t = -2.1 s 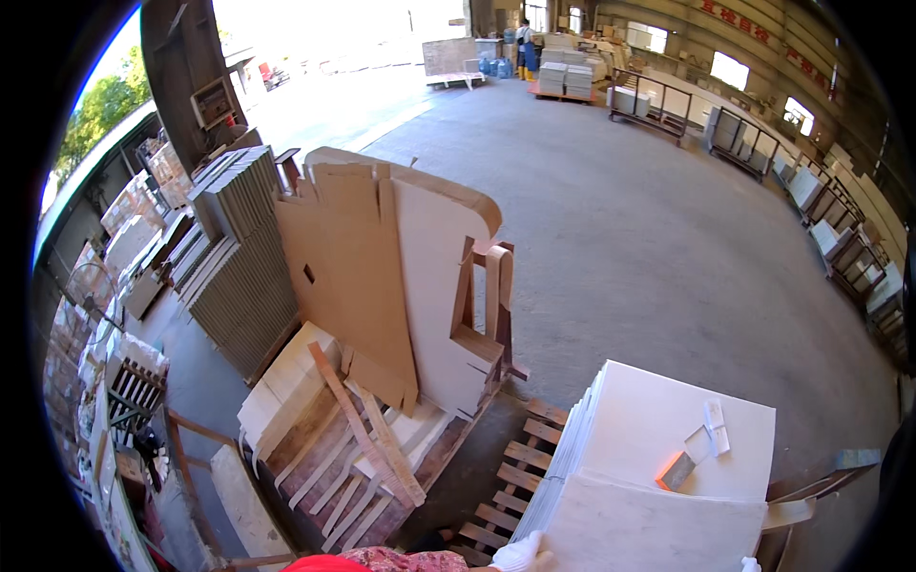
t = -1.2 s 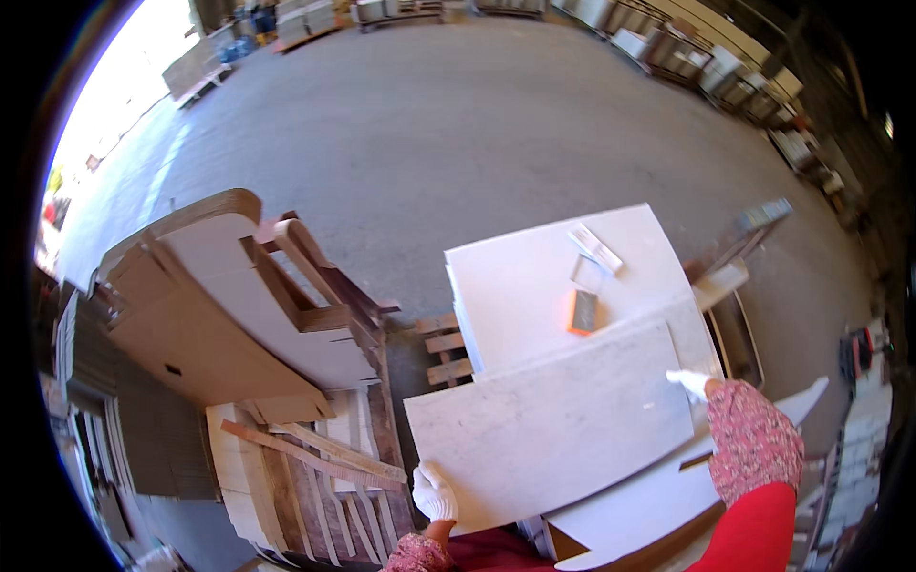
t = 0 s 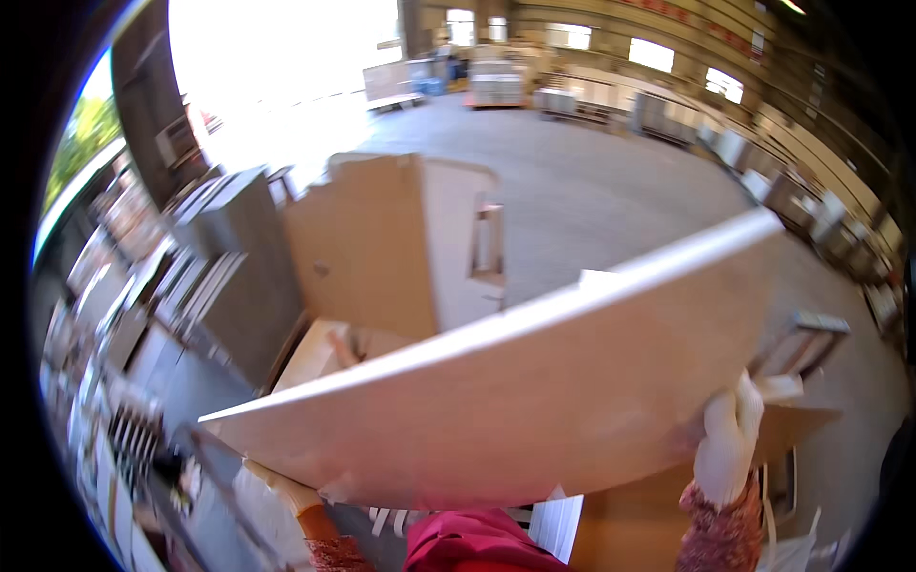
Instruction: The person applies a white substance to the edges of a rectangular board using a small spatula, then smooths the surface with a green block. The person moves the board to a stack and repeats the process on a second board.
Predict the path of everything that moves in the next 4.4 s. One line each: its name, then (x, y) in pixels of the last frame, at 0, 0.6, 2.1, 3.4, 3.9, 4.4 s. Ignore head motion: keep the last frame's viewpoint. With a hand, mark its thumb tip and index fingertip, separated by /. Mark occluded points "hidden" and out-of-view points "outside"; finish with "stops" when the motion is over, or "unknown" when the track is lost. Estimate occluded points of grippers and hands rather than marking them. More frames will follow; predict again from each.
white marble slab: (522, 408) outside hidden outside hidden hidden
right hand: (716, 370)/(687, 374) (493, 506)/(481, 476) unknown

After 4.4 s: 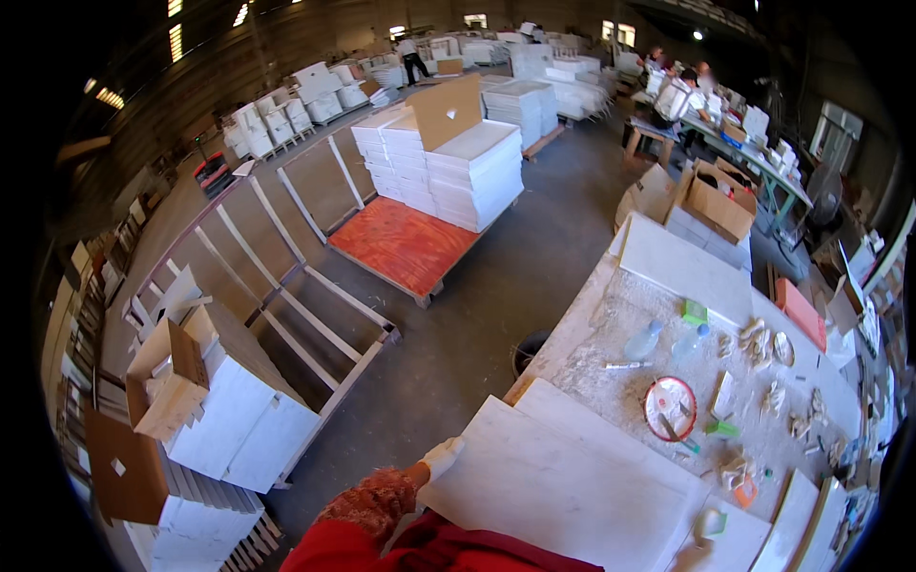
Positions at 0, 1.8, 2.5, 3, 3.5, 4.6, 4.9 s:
white marble slab: (558, 493) (534, 481) (524, 473) (524, 473) (524, 473) (581, 510) (589, 519)
white work glove with yellow cuff: (704, 532) outside (455, 479) (631, 482) (470, 499) (716, 559) (716, 559)
left hand: (463, 439)/(460, 440) (458, 442)/(457, 458) (442, 427)/(467, 448) (406, 433)/(423, 447) (438, 422)/(453, 434) (567, 473)/(586, 444) (590, 473)/(596, 448)
right hand: (688, 539)/(694, 540) outside/(618, 569) (416, 490)/(434, 470) (605, 483)/(620, 478) (462, 526)/(463, 506) outside outside

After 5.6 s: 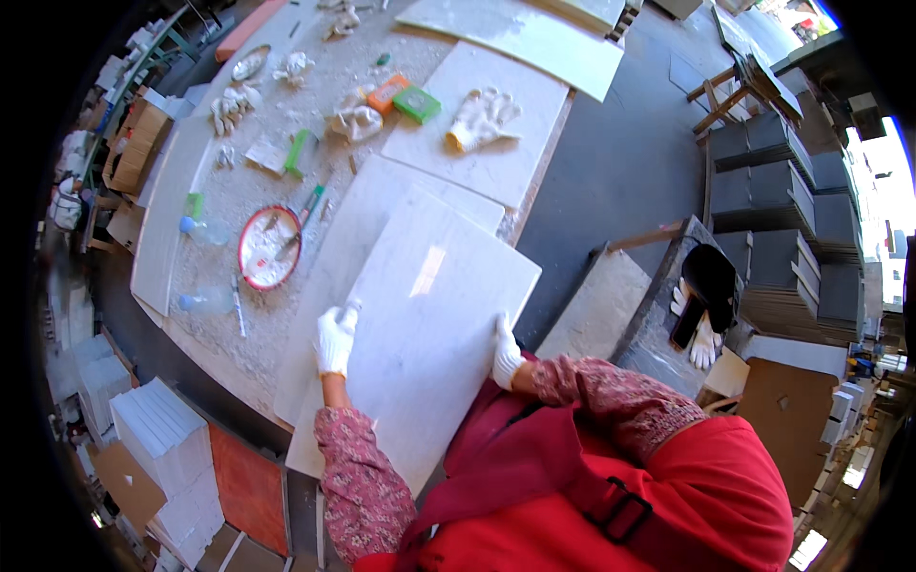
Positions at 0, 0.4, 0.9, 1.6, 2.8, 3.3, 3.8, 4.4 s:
white marble slab: (415, 336) (437, 282) (325, 209) (329, 296) (376, 289) (365, 294) (362, 291) (356, 291)
green-handled metal spatula: (296, 225) (296, 225) hidden hidden (278, 238) (280, 252) (273, 236) (267, 241)
left hand: (355, 304)/(348, 322) (333, 322)/(331, 340) (331, 375)/(357, 383) (377, 362)/(394, 338) (286, 286)/(307, 296) (297, 284)/(316, 297) (301, 283)/(320, 296) (307, 286)/(315, 294)
right hand: (500, 312)/(483, 333) (516, 276)/(507, 298) (522, 93)/(512, 115) (305, 199)/(330, 184) (305, 214)/(306, 206) (299, 242)/(307, 226) (300, 214)/(305, 214) (300, 219)/(305, 219)

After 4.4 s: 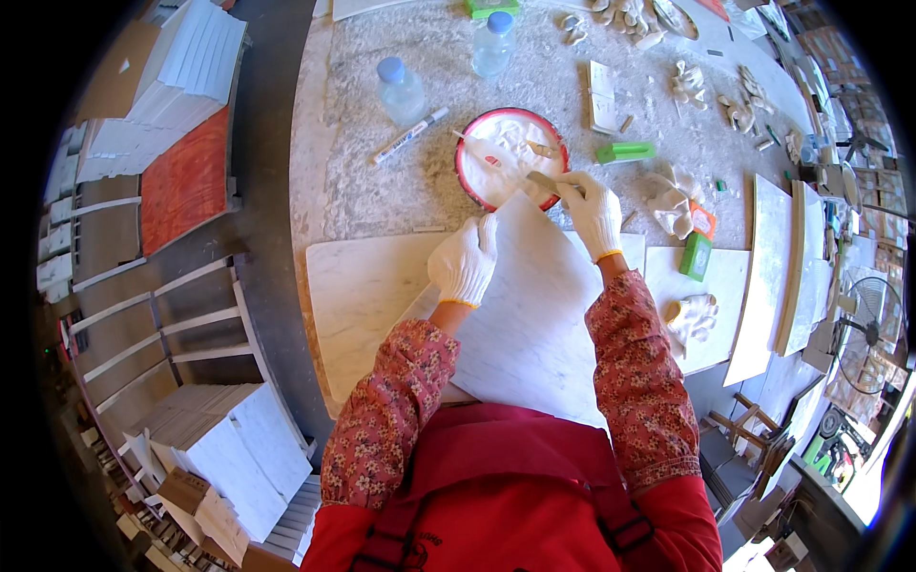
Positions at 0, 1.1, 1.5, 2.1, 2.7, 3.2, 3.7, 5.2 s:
white marble slab: (527, 315) (525, 315) (526, 312) (521, 316) (523, 311) (522, 312) (522, 313) (550, 327)
small white glue bottle: (485, 154) (485, 154) (485, 154) (506, 146) (545, 217) (543, 215) (545, 216) (497, 130)
right hand: (564, 185)/(562, 183) (561, 206)/(559, 201) (559, 181)/(561, 174) (508, 152)/(524, 149) (557, 221)/(559, 206) (550, 218)/(552, 205) (550, 216)/(553, 205) (662, 393)/(646, 386)

